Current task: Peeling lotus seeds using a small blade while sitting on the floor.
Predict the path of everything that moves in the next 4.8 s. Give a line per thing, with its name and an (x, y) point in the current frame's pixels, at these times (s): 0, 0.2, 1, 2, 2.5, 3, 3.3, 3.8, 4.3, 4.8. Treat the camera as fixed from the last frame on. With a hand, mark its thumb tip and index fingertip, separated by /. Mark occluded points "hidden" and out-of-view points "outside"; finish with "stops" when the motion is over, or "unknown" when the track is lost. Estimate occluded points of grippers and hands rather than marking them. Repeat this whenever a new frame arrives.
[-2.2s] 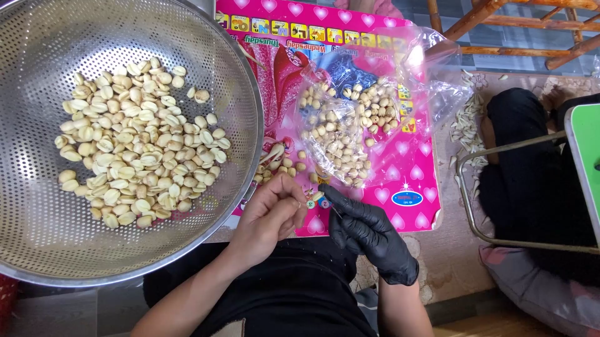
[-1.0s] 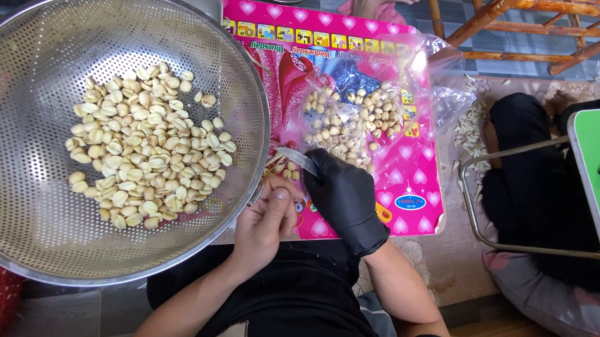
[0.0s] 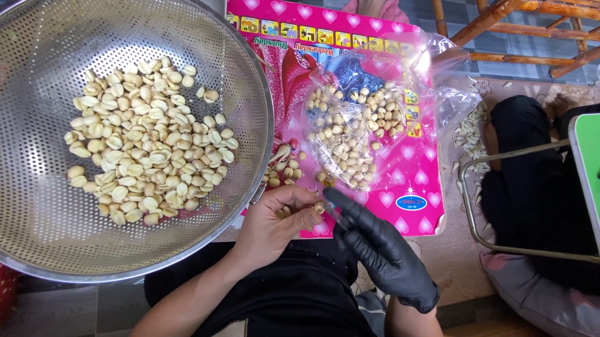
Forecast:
small knife with yellow handle: (351, 229) (351, 235) (355, 241) (357, 235) (365, 239) (366, 236) (362, 234) (370, 219) (358, 201) (356, 217)
left hand: (319, 217)/(321, 206) (320, 220)/(323, 209) (319, 231)/(323, 219) (319, 214)/(325, 199) (324, 222)/(328, 205) (324, 220)/(327, 203) (323, 219)/(324, 205) (297, 206)/(309, 196) (313, 200)/(319, 201) (324, 217)/(321, 216)
right hand: (344, 238)/(332, 194) (346, 246)/(333, 208) (353, 254)/(336, 217) (354, 243)/(341, 206) (364, 252)/(342, 212) (363, 243)/(349, 201) (358, 244)/(342, 207) (342, 220)/(345, 199) (336, 203)/(343, 198) (335, 217)/(331, 200)

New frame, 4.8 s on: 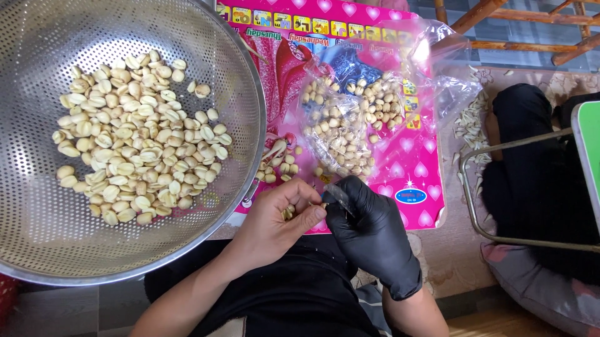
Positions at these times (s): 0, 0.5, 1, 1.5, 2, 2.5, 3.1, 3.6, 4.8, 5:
small knife with yellow handle: (354, 213) (371, 204) (362, 239) (335, 190) (352, 193) (356, 214) (333, 225) (336, 228) stops
left hand: (322, 214)/(319, 212) (317, 205)/(320, 206) (325, 239)/(317, 237) (158, 193)/(151, 175) (313, 224)/(307, 205) (311, 200)/(316, 188) (305, 202)/(307, 187) (309, 210)/(310, 193) (304, 200)/(306, 185) (299, 200)/(304, 188)
right hand: (333, 214)/(329, 197) (341, 201)/(343, 184) (333, 246)/(336, 231) (310, 189)/(309, 165) (324, 201)/(320, 183) (340, 219)/(324, 181) (329, 234)/(318, 188) (337, 234)/(321, 200) (340, 225)/(322, 185) (339, 226)/(321, 188)

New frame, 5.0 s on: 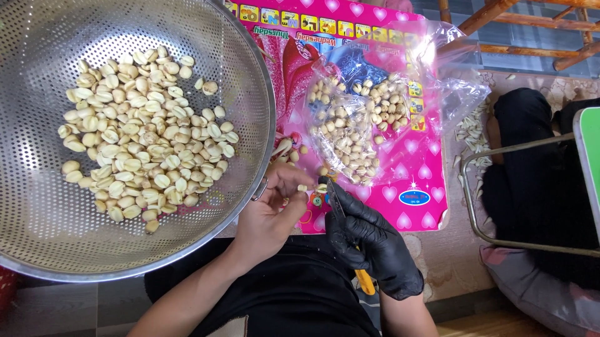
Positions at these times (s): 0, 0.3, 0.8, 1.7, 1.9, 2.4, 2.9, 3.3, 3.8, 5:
small knife with yellow handle: (344, 225) (339, 225) (341, 228) (336, 225) (336, 225) (341, 223) (338, 228) (337, 230) (337, 230) (325, 165)
left hand: (305, 198)/(310, 186) (314, 196)/(319, 181) (309, 196)/(315, 187) (311, 198)/(313, 191) (310, 199)/(312, 193) (312, 198)/(315, 193) (313, 198)/(316, 192) (312, 198)/(315, 190) (309, 197)/(311, 190) (254, 225)/(275, 212)
right hand: (344, 225)/(326, 187) (339, 221)/(323, 185) (340, 235)/(328, 196) (334, 235)/(324, 191) (333, 234)/(328, 191) (340, 228)/(329, 190) (337, 238)/(325, 196) (333, 238)/(323, 196) (334, 234)/(322, 191) (311, 168)/(312, 142)

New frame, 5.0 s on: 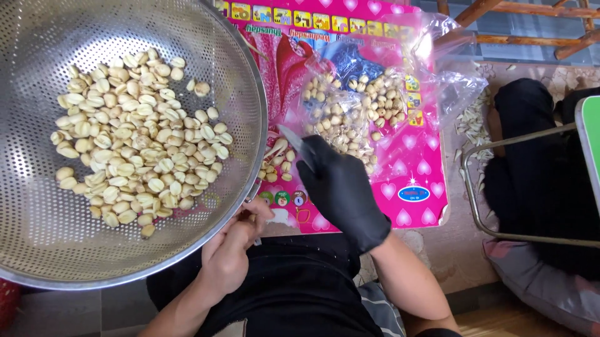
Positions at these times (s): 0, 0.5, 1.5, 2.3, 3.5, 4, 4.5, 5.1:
small knife with yellow handle: (317, 167) (304, 176) (359, 208) (351, 219) (298, 176) (302, 177) (356, 204) (350, 223)
lotus seed: hidden hidden hidden hidden hidden hidden (316, 200) (313, 212)
left hand: (248, 229)/(268, 215) (266, 206)/(281, 203) (305, 191)/(304, 202) (307, 214)/(308, 221) (289, 243)/(282, 277) (288, 223)/(282, 239) (306, 204)/(311, 209) (313, 214)/(311, 221)
right hand: (304, 169)/(303, 144) (289, 173)/(286, 148) (325, 209)/(328, 196) (319, 218)/(317, 208) (275, 190)/(281, 158) (282, 185)/(285, 177) (323, 205)/(320, 196) (320, 220)/(318, 210)

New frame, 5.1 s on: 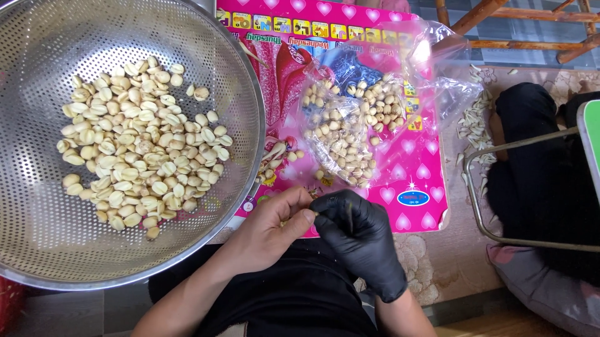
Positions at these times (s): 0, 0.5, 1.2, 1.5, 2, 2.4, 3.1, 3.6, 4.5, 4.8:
small knife with yellow handle: (351, 225) (344, 229) (351, 213) (352, 214) (358, 215) (359, 227) (369, 230) (365, 229) (385, 221) (388, 234)
lotus seed: (314, 214) (316, 223) (316, 206) (325, 204) (313, 202) (305, 201) (307, 209) (302, 200) hidden hidden
left hand: (313, 216)/(312, 223) (307, 225)/(311, 233) (299, 214)/(315, 206) (305, 214)/(313, 212) (297, 213)/(311, 194) (305, 215)/(313, 201) (310, 222)/(313, 205) (303, 212)/(312, 200) (291, 219)/(301, 227) (309, 222)/(322, 194)
right hand: (321, 222)/(319, 212) (326, 224)/(315, 218) (335, 195)/(325, 194) (335, 199)/(324, 197) (335, 201)/(327, 198) (349, 227)/(345, 204) (351, 229)/(346, 202) (354, 230)/(350, 204) (367, 217)/(370, 202) (370, 224)/(376, 217)

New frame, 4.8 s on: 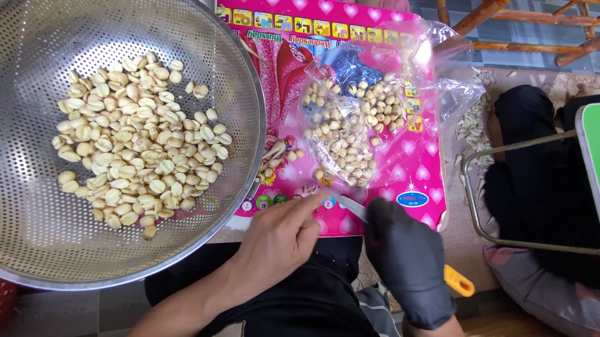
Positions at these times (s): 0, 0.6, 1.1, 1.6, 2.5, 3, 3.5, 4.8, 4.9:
small knife with yellow handle: (389, 234) (385, 230) (368, 216) (350, 202) (348, 202) (348, 203) (347, 226) (326, 227) (329, 234)
lotus seed: hidden hidden hidden hidden hidden hidden (306, 187) (305, 201) (308, 211)
left hand: (310, 222)/(324, 194) (332, 236)/(332, 241) (251, 253)/(239, 283) (268, 239)/(268, 235) (274, 199)/(278, 171) (270, 198)/(270, 186) (300, 193)/(312, 181) (307, 211)/(305, 198) (308, 222)/(308, 211)
right hand: (371, 224)/(377, 217) (352, 227)/(343, 214) (376, 211)/(355, 174) (347, 212)/(340, 170) (344, 206)/(329, 177) (345, 209)/(328, 179) (347, 218)/(321, 187) (324, 234)/(316, 195) (331, 241)/(316, 206)

